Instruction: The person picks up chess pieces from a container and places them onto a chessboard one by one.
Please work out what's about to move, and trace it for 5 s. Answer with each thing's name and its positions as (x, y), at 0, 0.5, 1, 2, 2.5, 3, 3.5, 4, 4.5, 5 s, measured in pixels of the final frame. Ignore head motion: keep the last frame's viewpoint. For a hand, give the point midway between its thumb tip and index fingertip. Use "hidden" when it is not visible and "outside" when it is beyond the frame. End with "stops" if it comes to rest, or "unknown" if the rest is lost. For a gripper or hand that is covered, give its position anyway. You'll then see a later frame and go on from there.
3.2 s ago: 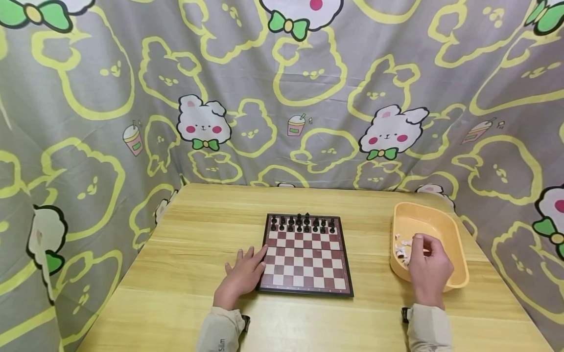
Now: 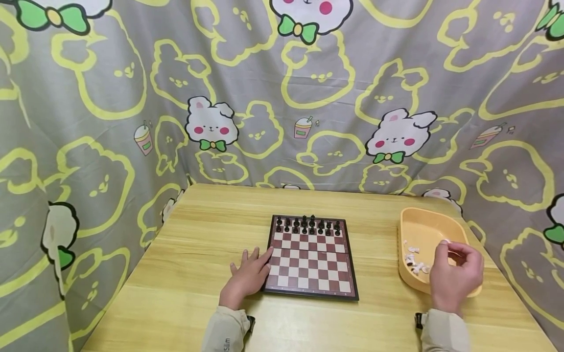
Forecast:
white chess pawn: (445, 242) (441, 242) (448, 244) (422, 239) (393, 239) (388, 241) (370, 252) (355, 263) (347, 271) (343, 273)
right hand: (452, 245) (448, 245) (454, 246) (429, 241) (400, 241) (392, 242) (369, 254) (354, 265) (346, 275) (343, 277)

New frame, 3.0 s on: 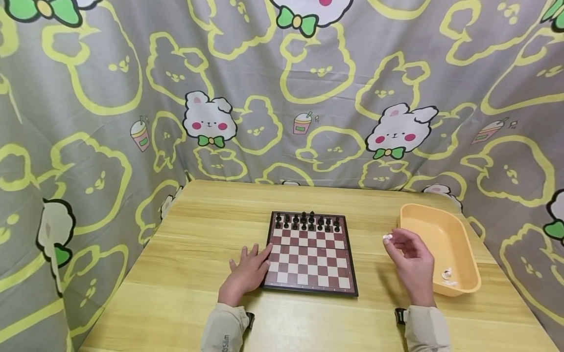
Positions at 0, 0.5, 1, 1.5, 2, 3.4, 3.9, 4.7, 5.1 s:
white chess pawn: (388, 238) (369, 249) (354, 259) (347, 268) (343, 270) stops
right hand: (392, 238) (369, 251) (354, 262) (346, 271) (343, 273) (341, 273) (391, 240) (435, 240) (419, 247)

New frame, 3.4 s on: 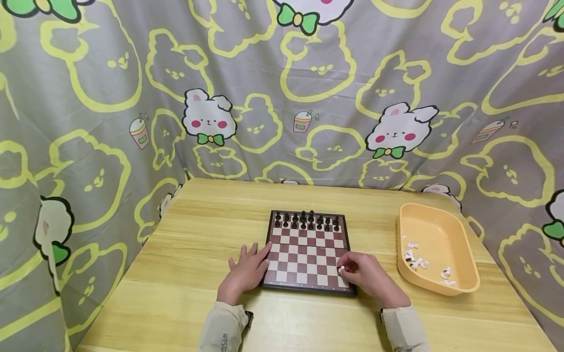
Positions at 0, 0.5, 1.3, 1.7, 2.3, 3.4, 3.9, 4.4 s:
right hand: (340, 272) (391, 239) (434, 240) (418, 247) (414, 255) (419, 262) (420, 259) (422, 257)

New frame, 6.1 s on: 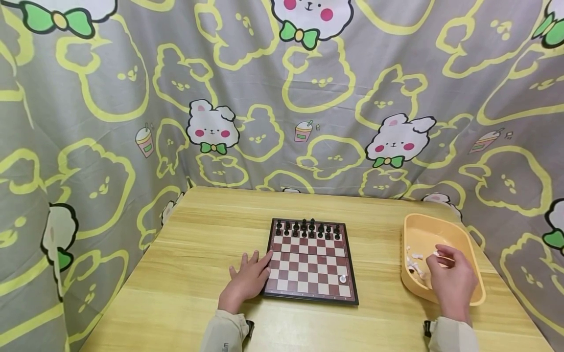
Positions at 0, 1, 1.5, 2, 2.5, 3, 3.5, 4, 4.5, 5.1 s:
tall white chess piece: (437, 255) (457, 258) (434, 252) (404, 250) (384, 251) (358, 257) (340, 263) (325, 270) (310, 276) (302, 281)
right hand: (439, 253) (474, 258) (448, 250) (414, 250) (392, 251) (363, 258) (343, 266) (327, 271) (310, 279) (301, 285)

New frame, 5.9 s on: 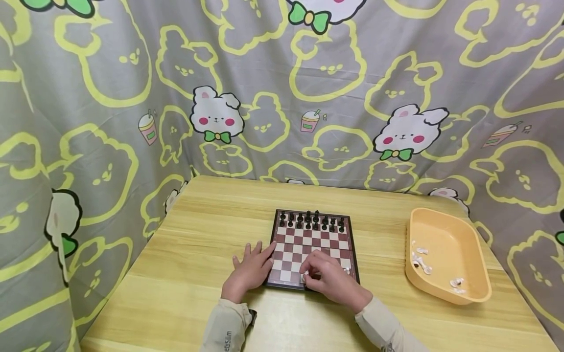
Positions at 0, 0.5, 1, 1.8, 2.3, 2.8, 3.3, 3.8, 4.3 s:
right hand: (304, 278) (304, 278) (302, 277) (371, 242) (438, 251) (423, 265) (422, 268) (421, 268) (428, 267)

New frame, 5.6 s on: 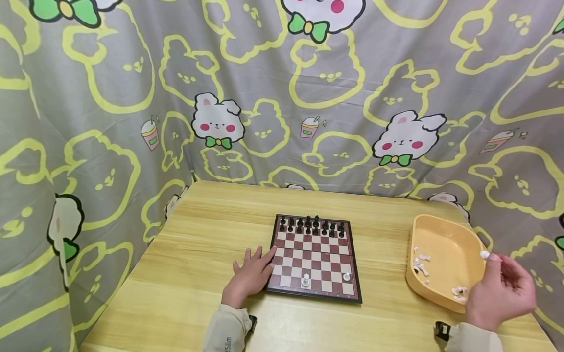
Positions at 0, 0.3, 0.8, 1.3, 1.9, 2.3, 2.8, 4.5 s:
white chess piece: (486, 255) (494, 256) (490, 256) (451, 244) (403, 241) (367, 245) (343, 256) (328, 282)
right hand: (504, 256) (510, 258) (507, 259) (467, 246) (415, 243) (375, 249) (346, 261) (328, 283)

